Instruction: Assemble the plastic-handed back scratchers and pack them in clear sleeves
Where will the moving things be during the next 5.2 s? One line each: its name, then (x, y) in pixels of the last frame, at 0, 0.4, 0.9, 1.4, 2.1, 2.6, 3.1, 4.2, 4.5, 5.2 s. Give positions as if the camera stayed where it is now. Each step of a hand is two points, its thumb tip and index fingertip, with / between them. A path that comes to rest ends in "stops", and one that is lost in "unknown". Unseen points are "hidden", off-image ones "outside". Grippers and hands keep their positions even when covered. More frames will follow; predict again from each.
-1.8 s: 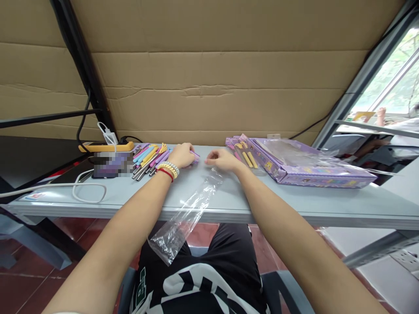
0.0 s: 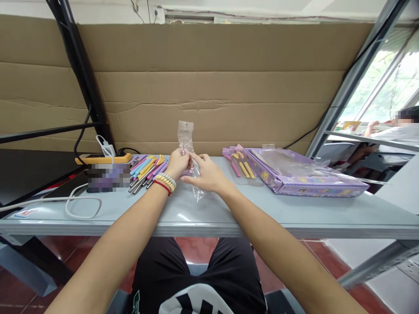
clear plastic sleeve: (189, 155) (220, 133) (280, 142) hidden hidden hidden hidden hidden hidden hidden
pink telescopic back scratcher: (233, 164) (233, 164) (233, 164) (233, 164) (226, 156) (219, 174) (199, 185) (202, 162) (184, 145) (179, 152)
clear plastic sleeve: (234, 167) (234, 167) (234, 167) (234, 167) (228, 157) (222, 180) (204, 189) (204, 156) (182, 137) (176, 145)
small purple label card: (227, 152) (227, 152) (227, 152) (227, 152) (225, 151) (220, 155) (195, 162) (200, 123) (165, 107) (148, 132)
pink handle grip: (236, 168) (236, 168) (236, 168) (236, 168) (226, 176) (219, 182) (201, 192) (204, 174) (192, 157) (194, 157)
left hand: (192, 156)/(190, 154) (188, 142)/(192, 148) (197, 167)/(192, 161) (198, 171)/(193, 166) (200, 175)/(194, 169) (201, 173)/(196, 173) (204, 176)/(194, 179) (210, 167)/(204, 170) (195, 152)/(190, 154) (193, 150)/(187, 152)
right hand: (183, 180)/(186, 154) (214, 153)/(217, 138) (272, 150)/(276, 150) unknown

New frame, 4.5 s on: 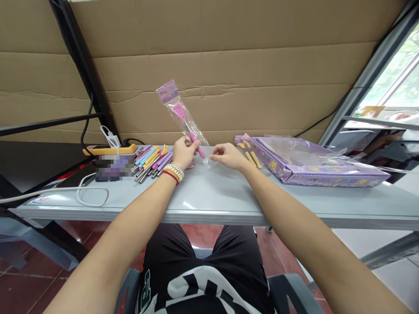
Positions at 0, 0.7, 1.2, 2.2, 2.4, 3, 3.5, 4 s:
pink telescopic back scratcher: (189, 131) (184, 138) (186, 138) (253, 118) (244, 128) (236, 129) (233, 137) (230, 140)
clear plastic sleeve: (186, 125) (180, 134) (180, 135) (221, 176) (227, 176) (232, 179) (235, 174) (235, 174)
small purple label card: (168, 92) (151, 120) (149, 125) (201, 142) (204, 148) (206, 153) (206, 153) hidden
pink handle grip: (197, 146) (199, 146) (202, 143) (245, 127) (236, 135) (228, 141) (217, 150) (215, 149)
left hand: (200, 141)/(195, 144) (198, 139)/(191, 141) (190, 131)/(184, 137) (206, 153)/(202, 151) (210, 155)/(200, 140) (221, 174)/(219, 169) (227, 178)/(224, 175) (204, 151)/(204, 149)
right hand: (211, 157)/(212, 158) (209, 154)/(207, 154) (212, 148)/(213, 150) (233, 132)/(239, 127) (224, 138)/(231, 136) (221, 132)/(227, 139) stops

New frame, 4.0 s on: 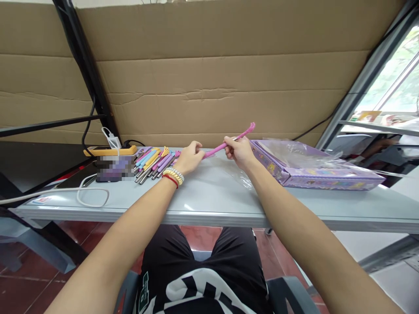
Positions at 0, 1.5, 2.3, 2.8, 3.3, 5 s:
pink telescopic back scratcher: (229, 142) (254, 131) (263, 130) (260, 129) (264, 131) (301, 99)
pink handle grip: (215, 151) (218, 161) (220, 156) (217, 161) (216, 158) hidden
left hand: (204, 153)/(204, 151) (231, 165)/(222, 166) (233, 158)/(218, 167) (229, 166)/(220, 167) (231, 164)/(210, 164) unknown
right hand: (222, 136)/(225, 144) (222, 136)/(237, 149) (230, 134)/(244, 144) (218, 142)/(236, 148) (221, 139)/(240, 146) (237, 132)/(250, 143)

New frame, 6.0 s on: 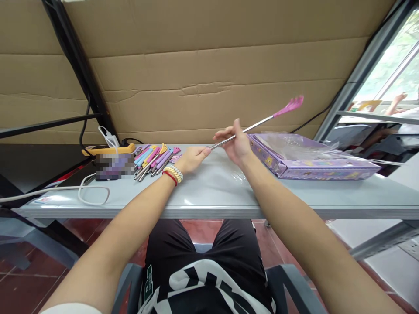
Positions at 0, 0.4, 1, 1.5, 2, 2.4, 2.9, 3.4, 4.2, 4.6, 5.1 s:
pink telescopic back scratcher: (257, 125) (233, 142) (211, 140) (172, 135) (172, 152) (172, 153) (172, 153) (170, 156) (167, 160) stops
clear plastic sleeve: (232, 168) (232, 168) (232, 168) (232, 168) (232, 168) (232, 168) (232, 168) (232, 168) (215, 178) (209, 192) (197, 208)
small purple label card: (208, 149) (208, 149) (208, 149) (208, 149) (208, 149) (208, 149) (208, 149) (208, 149) (213, 155) (215, 160) (212, 165)
left hand: (211, 150)/(201, 159) (201, 149)/(186, 159) (199, 147)/(197, 148) (169, 140)/(169, 142) (171, 157)/(168, 154) (172, 159)/(170, 156) (169, 157)/(170, 155) (179, 154)/(180, 155) (211, 175)/(212, 170) (211, 174)/(212, 173) (209, 169)/(207, 162)
right hand: (242, 114)/(230, 136) (270, 116)/(263, 130) (223, 124)/(228, 129) (210, 145)/(213, 142) (207, 150)/(211, 150) (206, 150)/(211, 153) (206, 152)/(211, 156) (214, 148)/(216, 152) (213, 165)/(217, 157) (216, 162)/(214, 158) (216, 166)/(213, 161)

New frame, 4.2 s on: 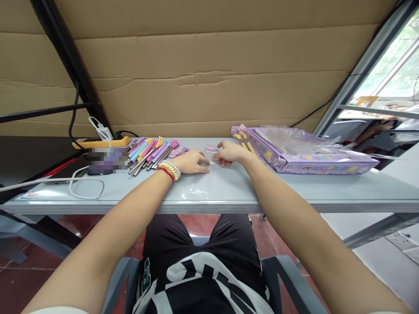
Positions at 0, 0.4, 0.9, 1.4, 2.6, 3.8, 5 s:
clear plastic sleeve: (213, 173) (207, 187) (194, 203) (184, 211) (206, 204) (199, 185) (288, 135)
small purple label card: (211, 149) (213, 155) (210, 160) (207, 156) hidden hidden hidden
left hand: (209, 170)/(210, 164) (209, 168)/(210, 168) (207, 164)/(204, 156) (204, 157)/(207, 148) (199, 153)/(203, 147) (190, 145)/(190, 142) (195, 136)/(191, 131)
right hand: (211, 160)/(215, 151) (214, 156)/(212, 152) (214, 161)/(210, 155) (208, 147)/(211, 144) unknown

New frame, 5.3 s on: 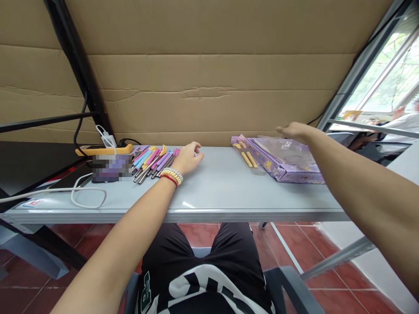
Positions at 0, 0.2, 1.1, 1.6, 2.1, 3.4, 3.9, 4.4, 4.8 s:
yellow telescopic back scratcher: (244, 155) (244, 155) (209, 142) (186, 142) (187, 142) (259, 117) (242, 122) (200, 145) (215, 154)
clear sleeve with pink label: (245, 158) (245, 158) (207, 137) (180, 140) (179, 139) (203, 128) (230, 171) (241, 176) (241, 176)
left hand: (202, 153)/(201, 149) (202, 157)/(202, 157) (210, 149)/(209, 156) (196, 141)/(194, 144) (196, 137)/(197, 141) (176, 140)/(171, 141) (204, 155)/(194, 147) (208, 141)/(209, 150) (220, 162)/(216, 159)
right hand: (274, 128)/(282, 135) (254, 130)/(257, 132) (220, 151)/(219, 153) (219, 155)/(216, 156) (216, 155)/(216, 156) (286, 127)/(286, 129) (243, 132)/(245, 131) (215, 165)/(211, 163) (216, 153)/(215, 156)

